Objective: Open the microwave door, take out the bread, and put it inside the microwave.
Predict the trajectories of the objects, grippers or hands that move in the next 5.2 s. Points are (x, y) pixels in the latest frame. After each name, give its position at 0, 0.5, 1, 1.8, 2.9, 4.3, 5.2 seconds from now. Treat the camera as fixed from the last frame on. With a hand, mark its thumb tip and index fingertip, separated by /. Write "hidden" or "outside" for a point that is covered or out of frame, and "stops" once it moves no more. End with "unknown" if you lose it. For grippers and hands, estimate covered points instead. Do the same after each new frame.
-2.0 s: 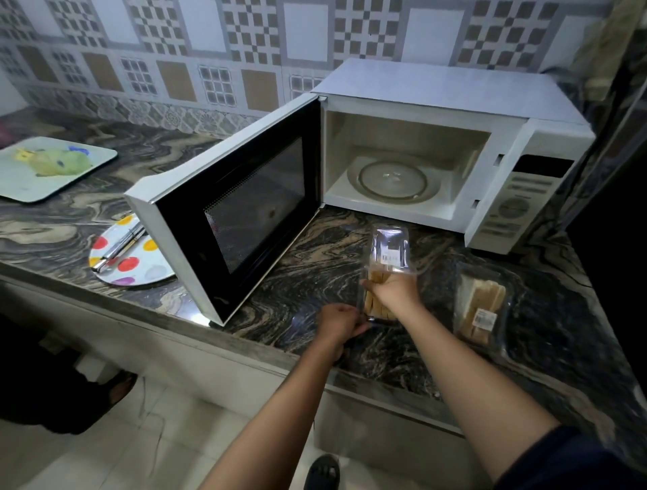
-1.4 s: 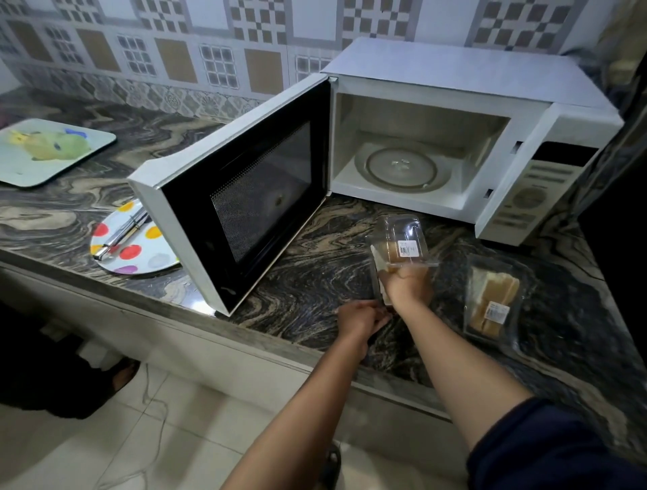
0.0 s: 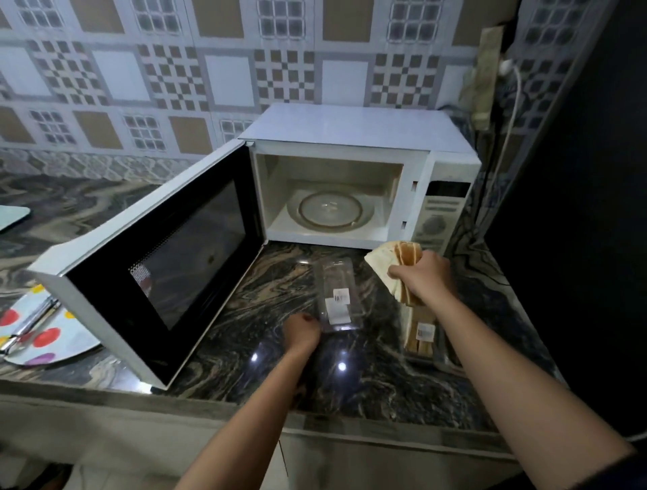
triangular bread sandwich: (394, 269) (358, 203) (342, 195) stops
clear plastic sandwich box: (422, 333) hidden hidden hidden (426, 322) (438, 321) (437, 307)
left hand: (315, 320)/(319, 324) (302, 267)/(293, 254) (304, 258)/(297, 240) (294, 275)/(287, 260) (410, 360)/(399, 349) (426, 369)/(414, 361) (418, 372)/(419, 363)
right hand: (389, 269)/(409, 265) (348, 198)/(364, 202) (335, 187)/(346, 188) (343, 210)/(361, 203) (425, 359)/(422, 356) (433, 347)/(428, 354) (417, 305)/(444, 305)

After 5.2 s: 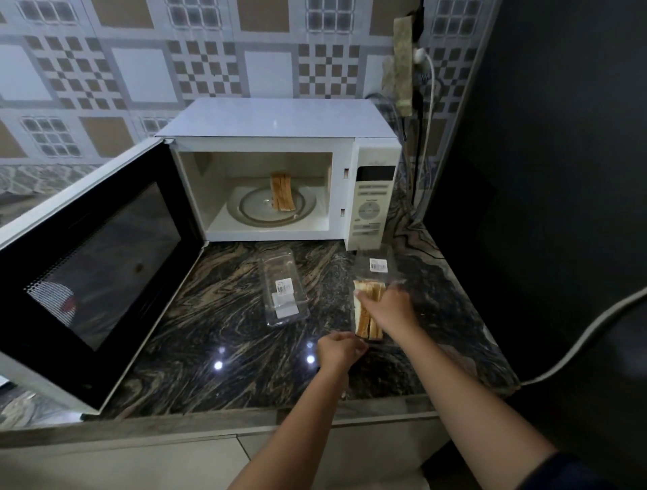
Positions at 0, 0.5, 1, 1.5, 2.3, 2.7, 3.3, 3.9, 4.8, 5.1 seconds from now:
triangular bread sandwich: (368, 308) (365, 308) (395, 330) (464, 373) (335, 238) (266, 197) (249, 196) (260, 189) stops
clear plastic sandwich box: (374, 288) (375, 288) (372, 291) (369, 301) stops
left hand: (366, 352)/(364, 343) (366, 350)/(360, 342) (363, 346)/(360, 342) (354, 350)/(341, 340) (257, 348)/(244, 322) (241, 284)/(234, 265) (245, 277)/(239, 267) (245, 274)/(239, 261) (235, 273)/(235, 272) (257, 292)/(265, 300)
right hand: (357, 289)/(384, 285) (355, 303)/(363, 305) (382, 325)/(400, 316) (449, 365)/(471, 346) (325, 235)/(349, 222) (254, 196)/(274, 186) (234, 194)/(268, 172) (249, 190)/(263, 169) (279, 229)/(290, 226) (296, 283)/(309, 281)

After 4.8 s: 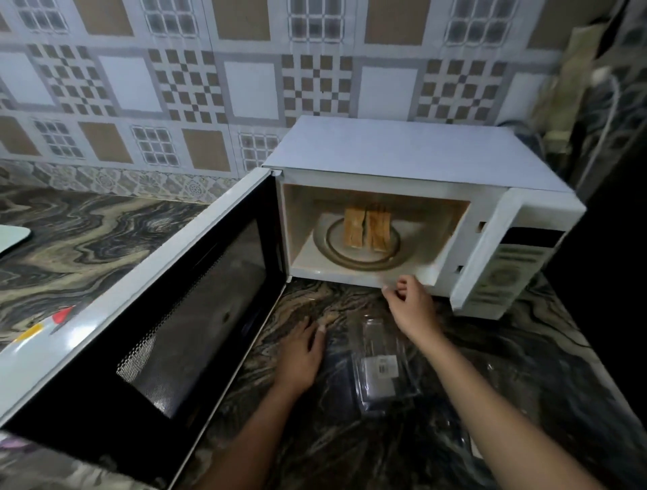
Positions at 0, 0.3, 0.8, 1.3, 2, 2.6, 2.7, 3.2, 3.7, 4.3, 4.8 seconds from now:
clear plastic sandwich box: (380, 364) (380, 364) (383, 381) (380, 383) (386, 385) (386, 385) (386, 385) (386, 385) (392, 373) (389, 408) (371, 194)
clear plastic sandwich box: (502, 404) (502, 404) (502, 404) (502, 404) (500, 411) (500, 427) (501, 429) (497, 424) (494, 412) (528, 447) (515, 192)
left hand: (323, 327)/(319, 321) (354, 368)/(360, 375) (358, 418)/(367, 420) (356, 409)/(353, 405) (514, 423)/(460, 426) (486, 486)/(480, 478) (486, 477)/(484, 485) (414, 389)/(340, 356) (415, 407)/(368, 346) (420, 445)/(374, 366) (402, 221)/(328, 153)
right hand: (383, 285)/(393, 278) (400, 361)/(412, 354) (408, 421)/(409, 423) (399, 420)/(406, 417) (520, 433)/(537, 445) (532, 487)/outside (534, 486)/outside (490, 438)/(546, 412) (471, 441)/(517, 402) (492, 464)/(557, 402) (488, 225)/(554, 159)

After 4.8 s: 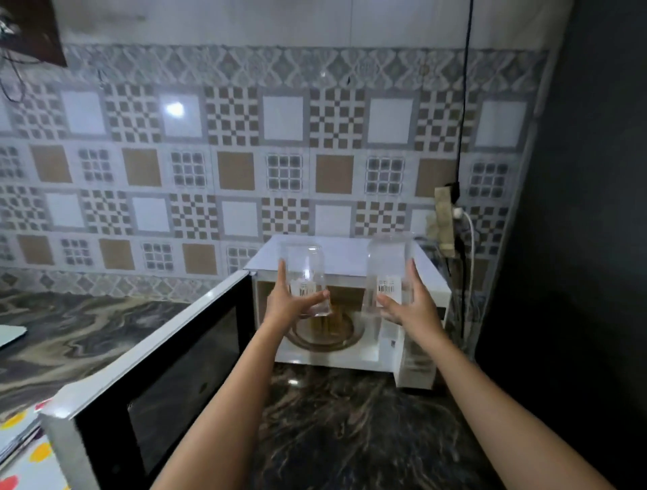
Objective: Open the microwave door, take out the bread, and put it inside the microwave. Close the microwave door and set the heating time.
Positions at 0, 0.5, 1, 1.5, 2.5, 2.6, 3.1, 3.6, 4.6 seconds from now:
white microwave door with dark window: (177, 389) (177, 389) (177, 389) (177, 389) (191, 390) (186, 392) (199, 385) (273, 376) (314, 323)
clear plastic sandwich box: (305, 280) (315, 240) (324, 242) stops
clear plastic sandwich box: (387, 277) (368, 241) stops
left hand: (327, 296)/(284, 258) (330, 250)/(301, 230) (338, 246)/(314, 241) (338, 242)/(308, 238) (47, 317)/(57, 310) (13, 358)/(26, 352) (91, 426)/(124, 431) (294, 440)/(303, 447) (396, 331)/(393, 345)
right hand: (377, 297)/(409, 259) (361, 255)/(370, 241) (361, 252)/(374, 247) (362, 247)/(384, 242) (187, 324)/(195, 315) (124, 338)/(135, 332) (87, 408)/(105, 409) (298, 385)/(296, 352) (397, 297)/(409, 271)

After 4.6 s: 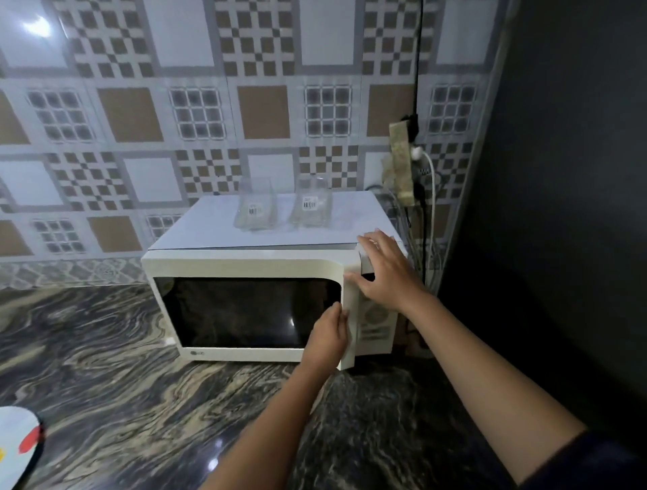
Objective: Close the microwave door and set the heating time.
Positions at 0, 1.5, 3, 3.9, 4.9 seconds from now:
left hand: (347, 308)/(345, 325) (347, 301)/(347, 313) (341, 305)/(340, 321) (336, 392)/(322, 368) (338, 395)/(324, 368)
right hand: (344, 271)/(359, 236) (353, 263)/(363, 237) (371, 322)/(384, 306) (386, 387)/(398, 363) (388, 391)/(395, 365)

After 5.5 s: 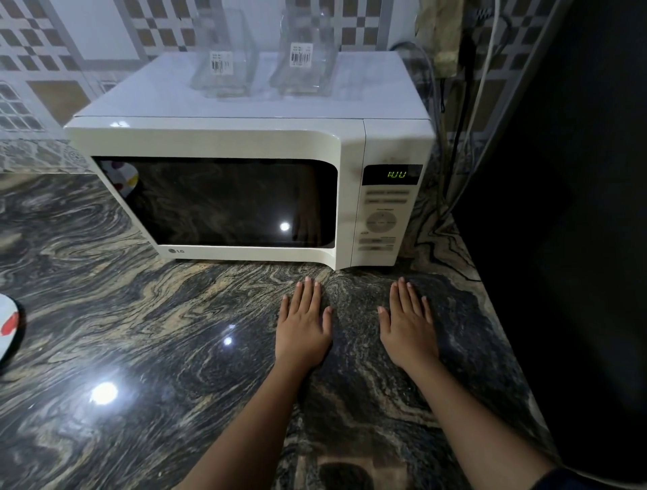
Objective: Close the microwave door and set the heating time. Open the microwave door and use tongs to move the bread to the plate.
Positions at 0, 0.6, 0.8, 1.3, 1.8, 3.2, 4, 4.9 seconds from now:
white microwave door with dark window: (222, 196) (222, 196) (222, 196) (222, 196) (222, 196) (185, 272) outside outside
left hand: (328, 305)/(316, 277) (327, 305)/(315, 277) (327, 304)/(314, 276) (327, 306)/(315, 278) (336, 239)/(324, 223) (258, 314)/(278, 319) outside outside
right hand: (384, 307)/(397, 279) (382, 289)/(399, 271) (372, 256)/(394, 244) (378, 247)/(400, 238) (421, 183)/(432, 161) (280, 261)/(263, 239) outside outside

